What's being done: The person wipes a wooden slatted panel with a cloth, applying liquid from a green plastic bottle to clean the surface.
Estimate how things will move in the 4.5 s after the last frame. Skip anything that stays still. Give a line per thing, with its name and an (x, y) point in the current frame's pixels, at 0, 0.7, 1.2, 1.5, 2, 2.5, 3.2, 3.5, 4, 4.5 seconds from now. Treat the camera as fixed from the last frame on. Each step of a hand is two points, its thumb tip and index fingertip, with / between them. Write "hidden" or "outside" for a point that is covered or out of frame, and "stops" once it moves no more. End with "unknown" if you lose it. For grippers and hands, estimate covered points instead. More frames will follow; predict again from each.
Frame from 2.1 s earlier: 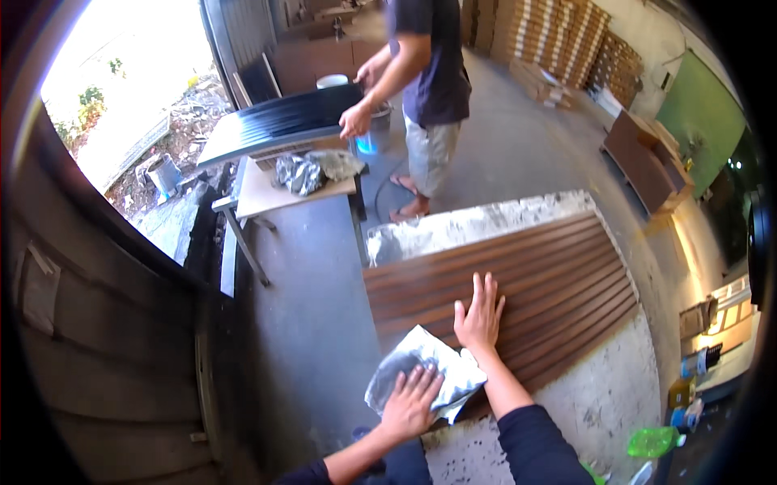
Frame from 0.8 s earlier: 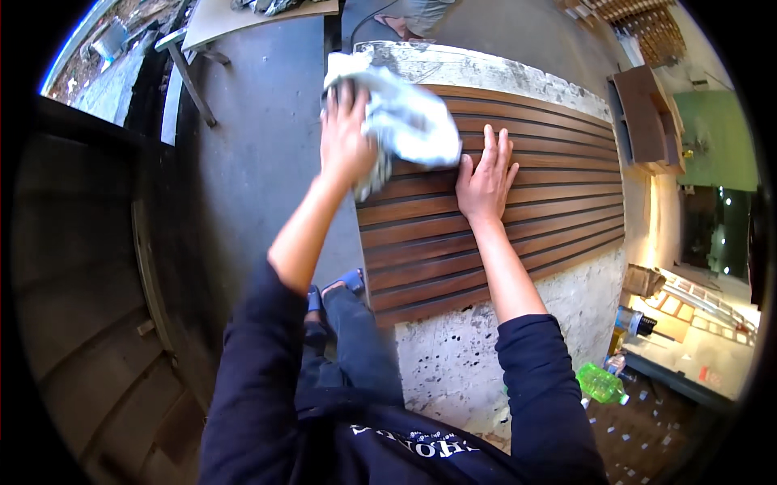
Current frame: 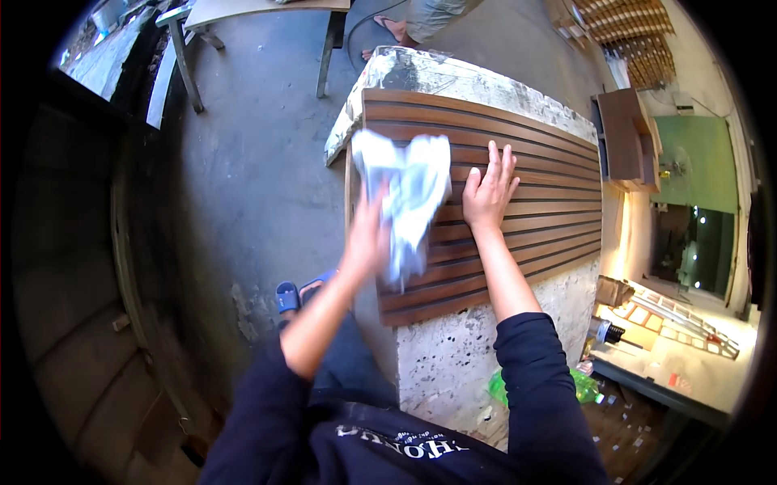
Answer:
stained white cloth: (403, 200) (384, 251) (524, 234) (370, 278) (511, 234) (380, 285) (322, 305) (320, 181) (512, 204) (373, 146)
left hand: (380, 221)/(383, 182) (352, 260)/(392, 229) (544, 245)/(567, 233) (350, 289)/(388, 275) (507, 249)/(532, 247) (368, 296)/(393, 291) (304, 305)/(325, 294) (245, 185)/(282, 150) (531, 236)/(543, 208) (356, 166)/(394, 131)
right hand: (475, 170)/(494, 143) (535, 239)/(564, 238) (533, 262)/(547, 260) (533, 259)/(553, 268) (525, 259)/(550, 266) (529, 265)/(546, 269) (531, 263)/(546, 263) (531, 270)/(546, 271) (524, 272)/(543, 279) (519, 274)/(540, 286)

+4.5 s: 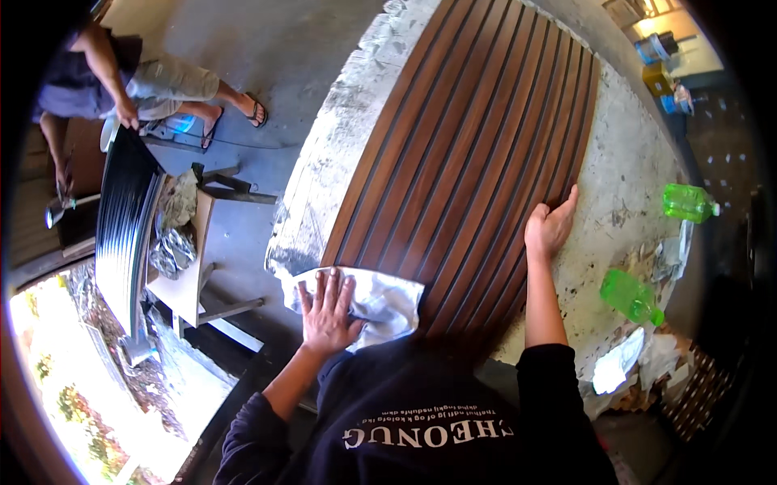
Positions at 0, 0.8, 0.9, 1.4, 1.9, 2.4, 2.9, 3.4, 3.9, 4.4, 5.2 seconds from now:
stained white cloth: (354, 303) (345, 302) (346, 297) (466, 20) (435, 79) (310, 308) (450, 329) (446, 294) (479, 251) (457, 242) (399, 170)
green plastic bottle with green cap: (630, 296) (630, 296) (630, 296) (630, 296) (630, 296) (630, 296) (630, 296) (616, 274) (516, 314) (539, 338) (593, 258)
left hand: (365, 321)/(348, 277) (360, 323)/(347, 275) (362, 318)/(349, 268) (480, 25)/outside (443, 79)/(435, 42) (296, 322)/(299, 318) (432, 328)/(466, 281) (452, 292)/(437, 260) (494, 250)/(485, 215) (441, 238)/(459, 220) (431, 200)/(424, 156)
right hand: (548, 205)/(576, 187) (549, 211)/(578, 194) (549, 212)/(580, 194) (542, 231)/(573, 211) (539, 214)/(567, 193) (544, 205)/(570, 191) (592, 315)/(623, 315) (598, 276)/(628, 275) (518, 333)/(538, 296) (530, 356)/(554, 324) (566, 261)/(599, 246)

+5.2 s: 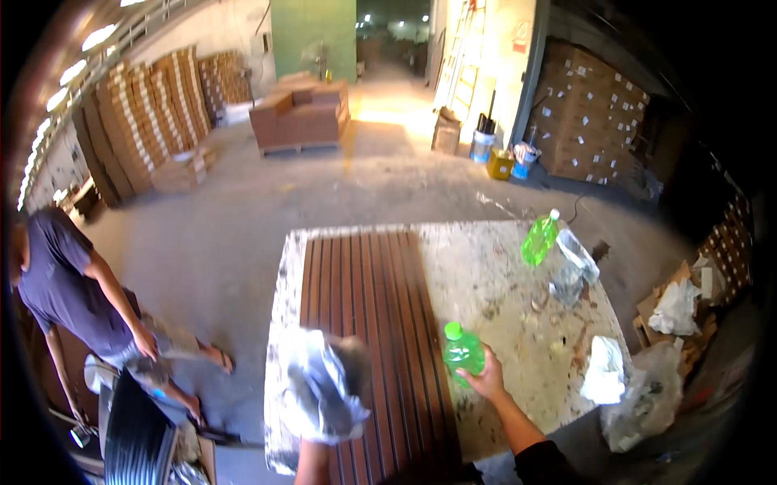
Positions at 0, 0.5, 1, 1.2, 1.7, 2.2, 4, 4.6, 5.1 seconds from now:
stained white cloth: (323, 383) (364, 320) (372, 401) (367, 283) (371, 381) (359, 352) (322, 437) (316, 329) (326, 263)
green plastic bottle with green cap: (464, 354) (484, 323) stops
left hand: (351, 392)/(333, 369) (380, 329)/(365, 306) (398, 421)/(389, 391) (387, 293)/(378, 266) (393, 402)/(380, 374) (380, 359)/(365, 331) (333, 447)/(313, 423) (322, 333)/(314, 309) (338, 267)/(327, 250)
right hand: (460, 370)/(477, 342) (473, 348)/(493, 332) (420, 337)/(437, 318) (423, 337)/(441, 320) (417, 336)/(437, 315) (407, 346)/(427, 320) (413, 336)/(435, 312) (409, 346)/(433, 321) (414, 347)/(437, 322)

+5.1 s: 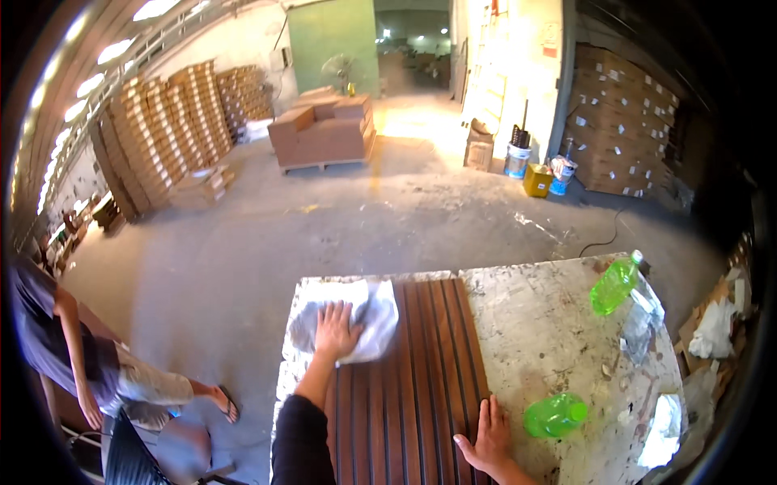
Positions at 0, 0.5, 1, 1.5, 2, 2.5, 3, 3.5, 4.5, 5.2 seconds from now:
stained white cloth: (345, 320) outside (346, 308) (347, 482) outside outside outside hidden hidden hidden
left hand: (361, 327)/(347, 304) outside/(339, 478) (360, 306)/(346, 287) outside/(337, 463) outside outside outside unknown
right hand: (456, 436)/(487, 403) (447, 431)/(477, 399) (454, 434)/(484, 399) (442, 423)/(470, 393) (453, 427)/(481, 393) (466, 407)/(487, 372) (471, 414)/(490, 380) (448, 426)/(473, 392) (443, 427)/(469, 395) (443, 431)/(467, 397)

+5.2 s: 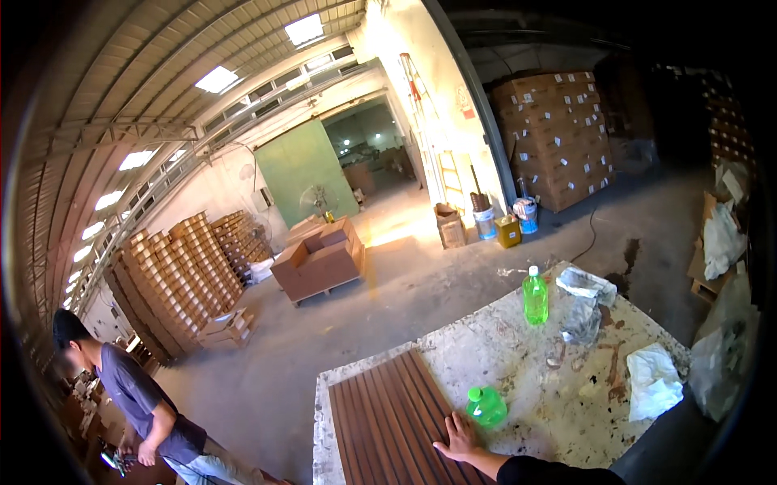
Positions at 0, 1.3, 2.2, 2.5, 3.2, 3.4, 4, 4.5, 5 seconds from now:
stained white cloth: hidden outside outside outside outside outside (369, 452) outside outside
left hand: outside outside outside outside/(366, 472) outside/(373, 474) outside (383, 448)/(359, 434) outside outside
right hand: (434, 443)/(448, 416) (465, 466)/(476, 438) (452, 452)/(465, 429) (451, 454)/(463, 432) (445, 454)/(461, 432) (441, 456)/(455, 433) (444, 455)/(458, 431) (448, 466)/(456, 439) outside/(465, 459)

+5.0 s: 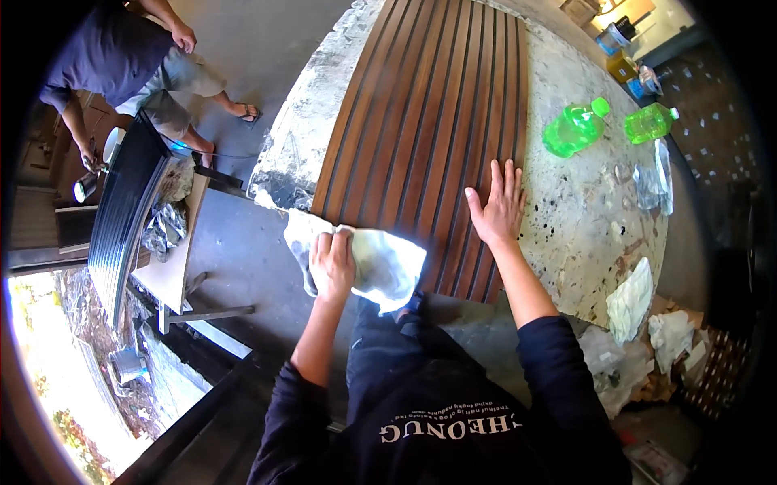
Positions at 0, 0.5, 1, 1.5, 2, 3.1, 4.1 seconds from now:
stained white cloth: (357, 259) (386, 190) (394, 174) (420, 101) (323, 221) (342, 247) (399, 255)
left hand: (348, 241)/(347, 237) (413, 160)/(396, 150) (420, 136)/(409, 135) (446, 69)/(434, 65) (319, 177)/(311, 181) (336, 209)/(327, 204) (420, 233)/(408, 233)
right hand: (468, 188)/(499, 161) (469, 190)/(497, 163) (465, 195)/(493, 165) (470, 200)/(496, 170) (435, 358)/(438, 351) (435, 354)/(435, 356) (456, 276)/(450, 283)

